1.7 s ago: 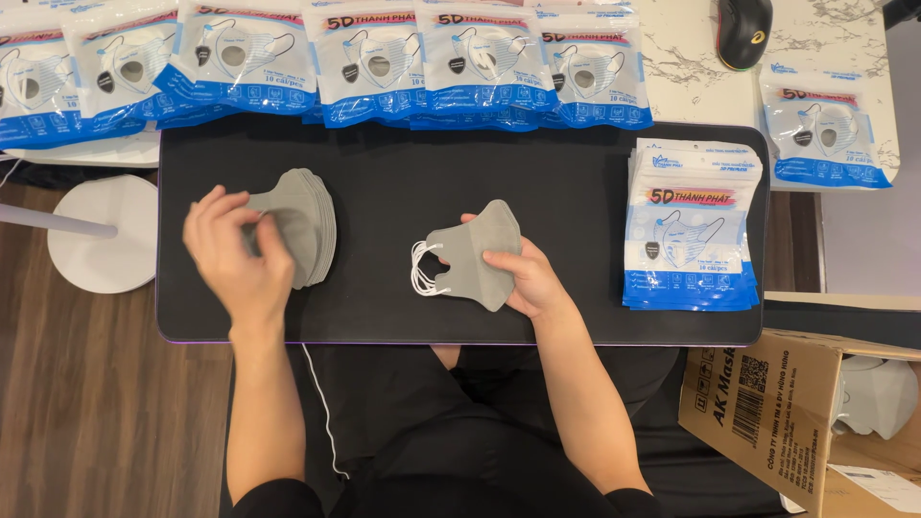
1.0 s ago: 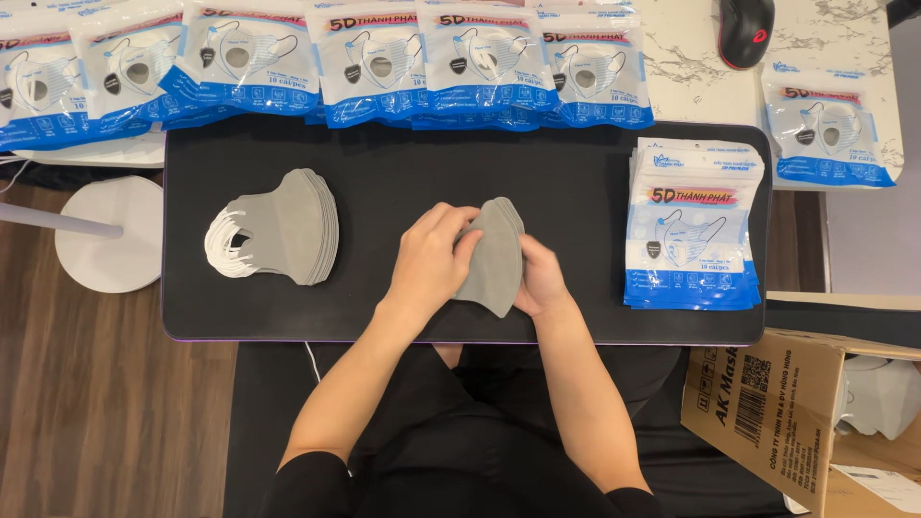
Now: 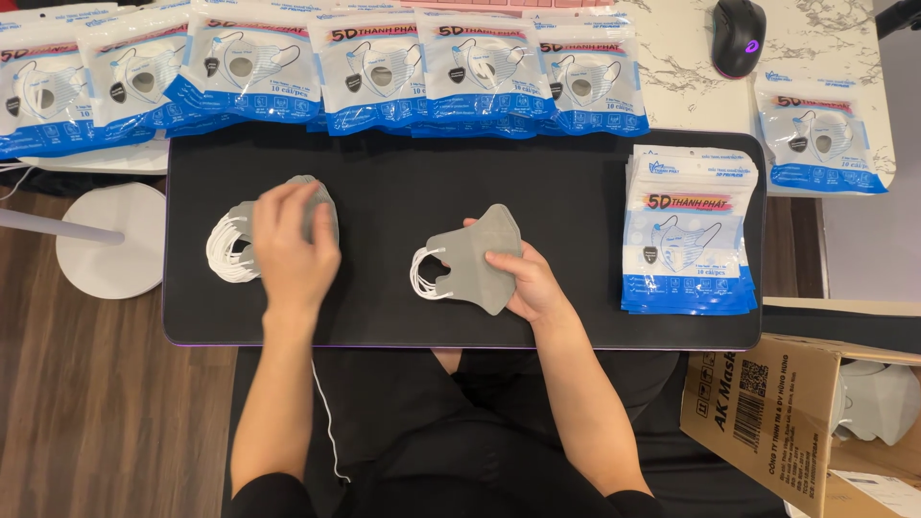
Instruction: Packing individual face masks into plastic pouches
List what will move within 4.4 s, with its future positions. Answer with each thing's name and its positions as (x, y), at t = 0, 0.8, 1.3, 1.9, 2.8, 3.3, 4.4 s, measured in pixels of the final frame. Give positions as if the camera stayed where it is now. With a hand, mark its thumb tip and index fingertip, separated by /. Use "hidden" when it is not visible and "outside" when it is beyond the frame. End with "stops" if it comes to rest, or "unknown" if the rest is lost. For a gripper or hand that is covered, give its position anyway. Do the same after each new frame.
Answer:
bunch of grey face masks: (475, 262) (473, 261) (474, 261) (493, 256) (486, 261) (475, 261) (472, 262)
grey face mask: (295, 227) (295, 227) (293, 230) (441, 272) (484, 261) hidden hidden
left hand: (321, 202)/(318, 189) (293, 210)/(276, 187) (280, 214)/(268, 228) (430, 254)/(426, 217) (477, 240)/(474, 221) (297, 206)/(300, 191) (290, 214)/(276, 203)

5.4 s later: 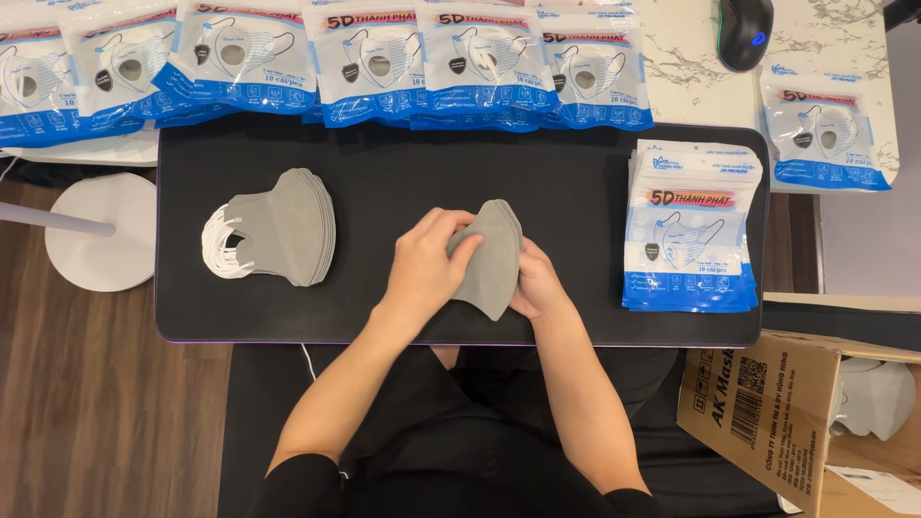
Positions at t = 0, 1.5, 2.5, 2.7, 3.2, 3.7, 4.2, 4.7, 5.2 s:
bunch of grey face masks: (489, 256) (474, 260) (472, 260) (472, 260) (488, 257) (486, 259) (485, 260) (486, 261) (470, 262)
grey face mask: (282, 227) (282, 227) (290, 230) (289, 252) (473, 268) (486, 259) (484, 261) (485, 262) hidden
left hand: (478, 236)/(473, 223) (279, 204)/(274, 184) (273, 203)/(267, 213) (263, 222)/(258, 242) (468, 251)/(464, 229) (476, 232)/(476, 218) (474, 235)/(473, 220) (475, 236)/(474, 221) (388, 201)/(381, 189)
right hand: (498, 250)/(485, 239) (480, 258)/(468, 222) (479, 256)/(469, 223) (480, 258)/(470, 224) (482, 255)/(471, 229) (495, 245)/(478, 230) (485, 260)/(479, 233) (492, 262)/(483, 233) (474, 257)/(470, 229)

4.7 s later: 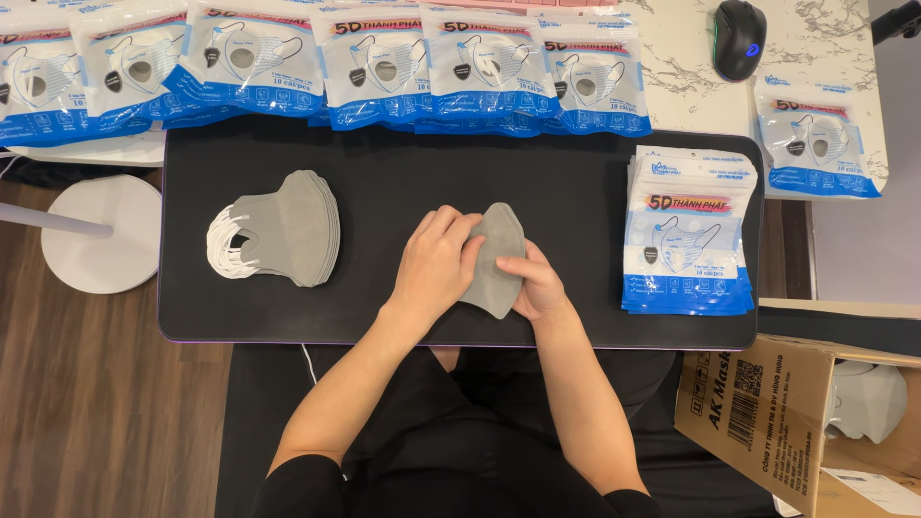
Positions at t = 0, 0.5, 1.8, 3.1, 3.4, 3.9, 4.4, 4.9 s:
grey face mask: (288, 229) (288, 229) (350, 269) (487, 262) hidden hidden hidden hidden
grey face mask: hidden hidden hidden (292, 229) (292, 229) (292, 229) (292, 229) (315, 254)
left hand: (478, 236)/(477, 222) (393, 201)/(387, 189) (326, 239)/(313, 230) (480, 240)/(479, 222) (414, 219)/(405, 196) (285, 209)/(286, 193) (287, 211)/(276, 195) (300, 241)/(286, 250)

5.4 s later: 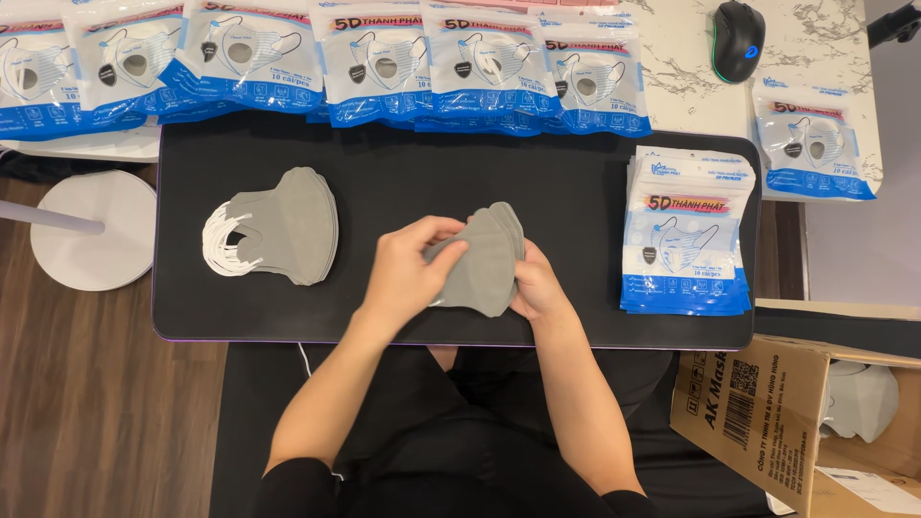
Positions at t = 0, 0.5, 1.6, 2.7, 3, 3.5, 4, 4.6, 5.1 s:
bunch of grey face masks: (489, 258) (486, 260) (487, 261) (472, 262) (471, 263) (470, 264) (493, 255) stops
grey face mask: (285, 227) (285, 227) (285, 227) (285, 227) (285, 227) (292, 234) (441, 280) (490, 264) (494, 262)
left hand: (467, 242)/(468, 227) (474, 234)/(473, 221) (475, 235)/(474, 222) (275, 206)/(271, 186) (290, 203)/(277, 187) (268, 208)/(261, 229) (427, 253)/(416, 229) (475, 235)/(472, 228) (476, 232)/(474, 227)
right hand: (484, 255)/(476, 229) (504, 242)/(480, 227) (481, 266)/(481, 233) (477, 260)/(470, 229) (477, 260)/(470, 230) (478, 261)/(469, 226) (482, 258)/(472, 226) (504, 245)/(479, 231) (482, 265)/(479, 237)

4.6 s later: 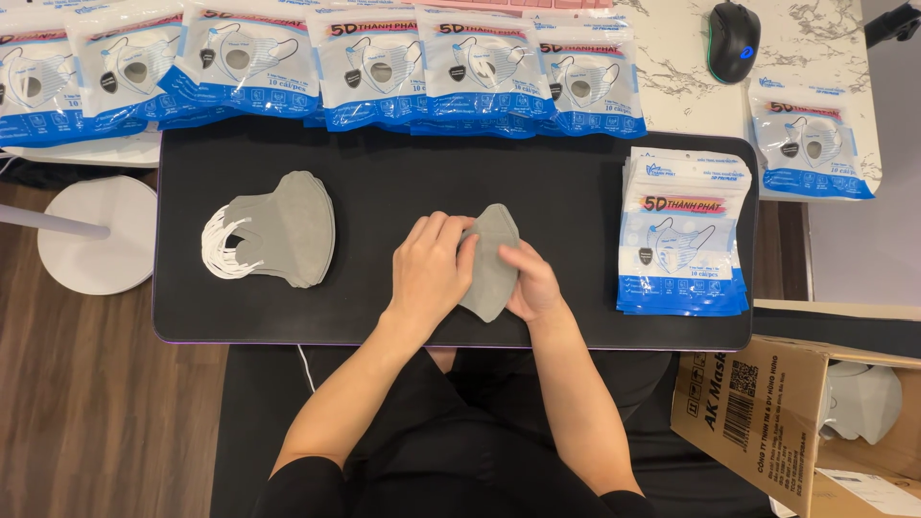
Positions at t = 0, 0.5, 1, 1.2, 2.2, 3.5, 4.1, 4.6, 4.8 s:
bunch of grey face masks: (485, 263) (487, 262) (469, 264) (469, 263) (497, 260) (497, 290) (505, 292) (511, 307) (517, 313)
blue and white plastic pouch: (682, 232) (682, 232) (682, 232) (686, 231) (425, 264) (400, 243) (426, 238) (445, 248) (465, 255)
left hand: (471, 235)/(468, 228) (472, 232)/(469, 228) (642, 281)/(643, 243) (650, 284)/(634, 253) (416, 225)/(422, 220) (438, 282)/(456, 280) (473, 291)/(483, 271) (483, 307)/(504, 278) (491, 318)/(506, 292)
right hand: (501, 246)/(477, 232) (479, 265)/(477, 238) (475, 263)/(469, 229) (476, 259)/(472, 230) (457, 261)/(461, 253) (500, 290)/(499, 285) (481, 295)/(498, 281) (480, 296)/(495, 302) (488, 294)/(502, 307)

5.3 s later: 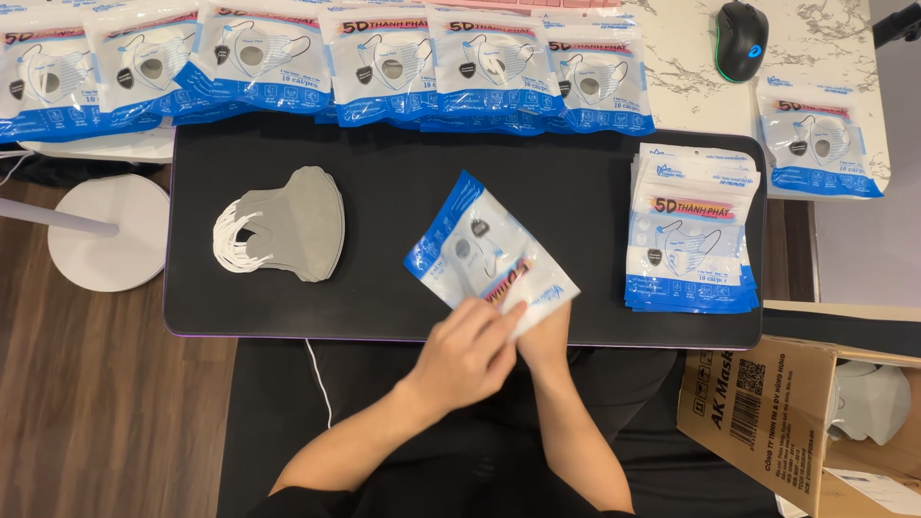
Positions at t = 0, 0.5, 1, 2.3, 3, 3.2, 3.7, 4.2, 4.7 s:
blue and white plastic pouch: (489, 259) (484, 262) (482, 258) (486, 346) (464, 357) (463, 358) stops
left hand: (511, 333)/(524, 312) (511, 325)/(515, 306) (506, 331)/(517, 306) (428, 337)/(425, 331) (426, 349)/(426, 353) (423, 350)/(425, 354) (429, 352)/(429, 356) (435, 354)/(436, 356) (439, 361)/(438, 363)
right hand: (490, 295)/(493, 290) (470, 299)/(470, 276) (466, 297)/(468, 279) (550, 345)/(583, 325) (507, 369)/(513, 361) (510, 360)/(509, 360) (491, 367)/(501, 356) (496, 362)/(502, 371) (480, 366)/(481, 373)

